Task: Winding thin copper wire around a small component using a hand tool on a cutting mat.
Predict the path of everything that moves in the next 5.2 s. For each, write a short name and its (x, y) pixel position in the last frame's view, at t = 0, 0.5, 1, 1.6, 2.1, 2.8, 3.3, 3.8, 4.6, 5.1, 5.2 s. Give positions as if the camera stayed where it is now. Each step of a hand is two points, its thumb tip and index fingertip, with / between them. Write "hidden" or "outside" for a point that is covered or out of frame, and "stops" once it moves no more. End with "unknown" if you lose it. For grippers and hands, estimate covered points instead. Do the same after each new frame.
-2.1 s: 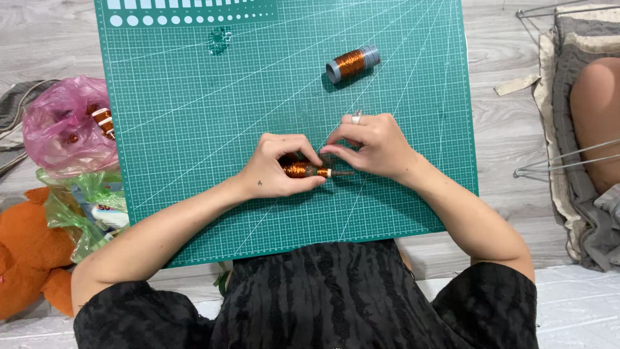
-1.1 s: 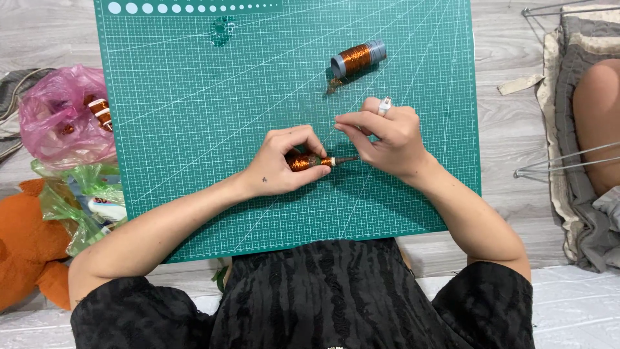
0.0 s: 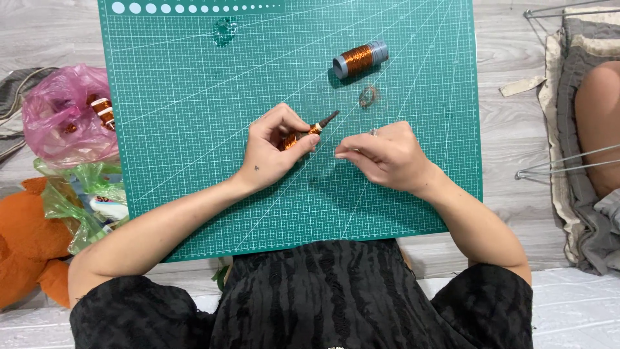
copper-wound motor armature: (296, 140) (296, 140) (297, 142) (300, 148) (306, 163) (310, 170) (310, 168) (300, 145) (296, 135) (299, 149) (301, 150)
small loose coil of thin copper wire: (368, 96) (356, 83) (356, 84) (357, 82) (358, 83) (362, 84) (367, 103) (378, 122) (386, 126) hidden hidden
left hand: (316, 135)/(308, 130) (318, 143)/(308, 130) (317, 147)/(309, 132) (319, 152)/(312, 142) (323, 165)/(320, 157) (325, 179)/(324, 163) (325, 176)/(326, 163) (317, 141)/(317, 136) (305, 129)/(304, 122) (317, 148)/(317, 139) (321, 154)/(320, 146)
right hand: (340, 145)/(338, 149) (342, 151)/(333, 156) (343, 155)/(332, 160) (341, 147)/(335, 152) (341, 147)/(330, 151) (331, 146)/(336, 147) (330, 154)/(344, 158) (330, 153)/(335, 156) (343, 145)/(324, 143) (339, 141)/(325, 145) (338, 142)/(324, 138)

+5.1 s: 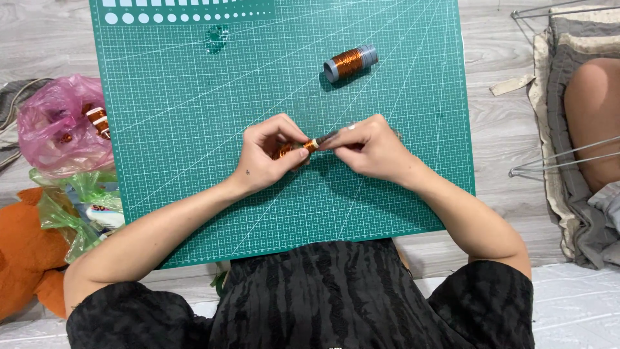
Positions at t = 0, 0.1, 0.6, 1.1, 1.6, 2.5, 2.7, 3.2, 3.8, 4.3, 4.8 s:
copper-wound motor armature: (292, 151) (293, 152) (304, 167) (303, 168) (297, 158) (303, 166) (304, 168) (298, 160) (294, 149) (306, 172) (302, 170)
left hand: (310, 150)/(308, 141) (313, 156)/(312, 148) (319, 178)/(321, 143) (319, 175)/(325, 152) (319, 159)/(318, 155) (321, 174)/(321, 155) (321, 178)/(322, 149) (319, 163)/(320, 158) (311, 147)/(308, 142) (321, 180)/(323, 161) (321, 176)/(319, 166)
right hand: (331, 143)/(318, 147) (330, 144)/(316, 140) (321, 143)/(332, 146) (321, 147)/(332, 151) (323, 154)/(327, 157) (323, 145)/(330, 144) (322, 145)/(337, 146) (326, 153)/(339, 154) (333, 142)/(325, 148) (327, 141)/(336, 142) (323, 152)/(335, 154)

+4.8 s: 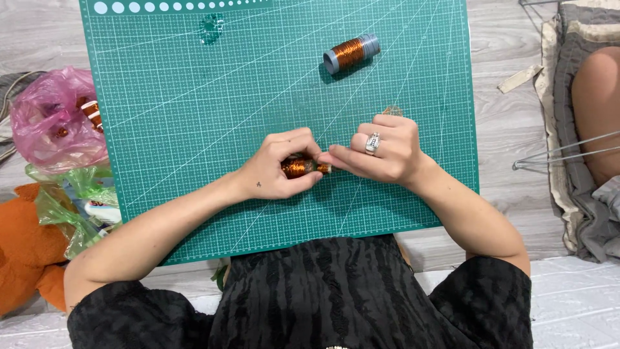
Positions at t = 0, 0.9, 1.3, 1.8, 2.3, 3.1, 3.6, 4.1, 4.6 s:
copper-wound motor armature: (301, 168) (294, 154) (303, 166) (306, 169) (307, 173) (301, 169) (289, 141) (289, 137) (287, 136)
left hand: (320, 174)/(319, 164) (314, 151)/(309, 147) (320, 173)/(319, 161) (321, 180)/(320, 144) (321, 181)/(324, 139) (322, 173)/(317, 167) (307, 137)/(297, 130) (301, 133)/(297, 122) (301, 131)/(297, 119)
right hand: (322, 150)/(335, 151) (337, 139)/(328, 147) (325, 142)/(333, 143) (322, 142)/(334, 145) (322, 141)/(331, 149) (320, 163)/(330, 166) (326, 143)/(322, 148) (327, 137)/(320, 139) (327, 146)/(314, 151)

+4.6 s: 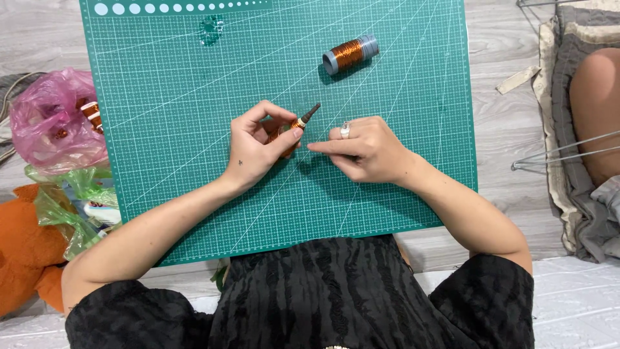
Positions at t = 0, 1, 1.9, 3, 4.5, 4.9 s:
copper-wound motor armature: (287, 136) (278, 134) (277, 133) (282, 135) (211, 86) (235, 100)
small loose coil of thin copper wire: hidden (339, 111) (344, 114) (334, 95) hidden hidden
left hand: (300, 131)/(297, 119) (287, 114)/(288, 105) (286, 111)/(289, 104) (298, 132)/(299, 122) (204, 49)/(202, 55) (236, 69)/(235, 72)
right hand: (327, 145)/(314, 151) (335, 122)/(337, 98) (352, 105)/(348, 99) (332, 102)/(330, 107) (392, 97)/(390, 101) (382, 114)/(379, 120)

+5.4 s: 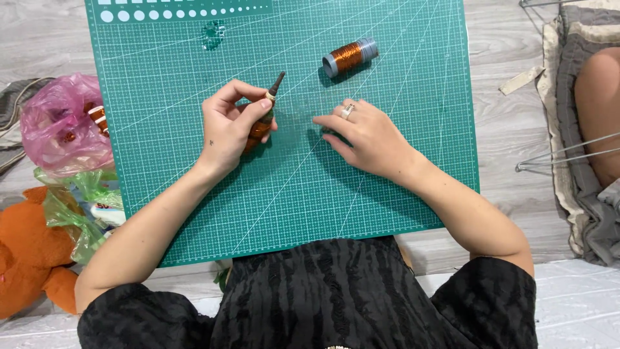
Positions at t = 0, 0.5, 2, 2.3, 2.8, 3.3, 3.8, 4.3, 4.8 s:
copper-wound motor armature: (261, 122) (261, 125) (272, 134) (277, 139) (293, 170) (296, 167) (292, 156) (288, 145) (288, 147)
left hand: (270, 101)/(270, 94) (270, 102)/(271, 97) (289, 125)/(287, 118) (298, 136)/(296, 125) (318, 178)/(318, 163) (317, 175)/(318, 149) (316, 158)/(312, 154) (308, 139)/(302, 135) (308, 141)/(304, 134)
right hand: (326, 134)/(320, 122) (325, 170)/(330, 172) (339, 169)/(312, 136) (312, 157)/(304, 157) (318, 150)/(313, 148) (318, 146)/(324, 146) (322, 149)/(326, 154) (327, 149)/(317, 152) (338, 150)/(319, 153)

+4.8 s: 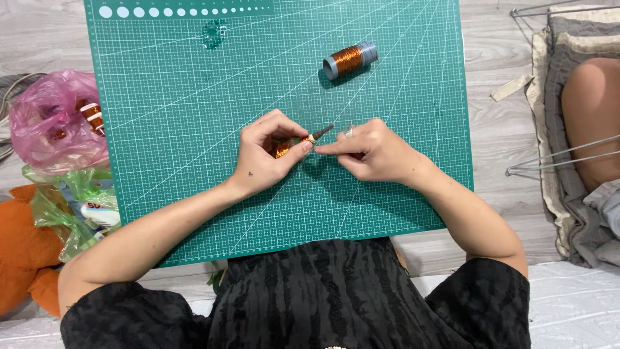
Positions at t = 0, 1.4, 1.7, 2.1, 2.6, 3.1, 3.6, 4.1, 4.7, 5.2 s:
copper-wound motor armature: (290, 146) (298, 162) (289, 148) (286, 141) (288, 148) (301, 166) (293, 154) (285, 141) (297, 162) (294, 158)
left hand: (309, 141)/(306, 134) (316, 168)/(317, 156) (307, 146)/(308, 137) (300, 137)/(299, 126) (307, 147)/(308, 136) (317, 175)/(318, 139) (316, 151)/(315, 145) (301, 133)/(297, 126) (321, 165)/(318, 154) (319, 155)/(319, 153)
right hand: (339, 151)/(320, 153) (321, 147)/(331, 153) (323, 140)/(327, 145) (332, 145)/(315, 145) (334, 136)/(318, 141) (323, 142)/(333, 148) (325, 154)/(338, 160) (331, 144)/(322, 150) (327, 134)/(329, 135) (326, 151)/(328, 154)

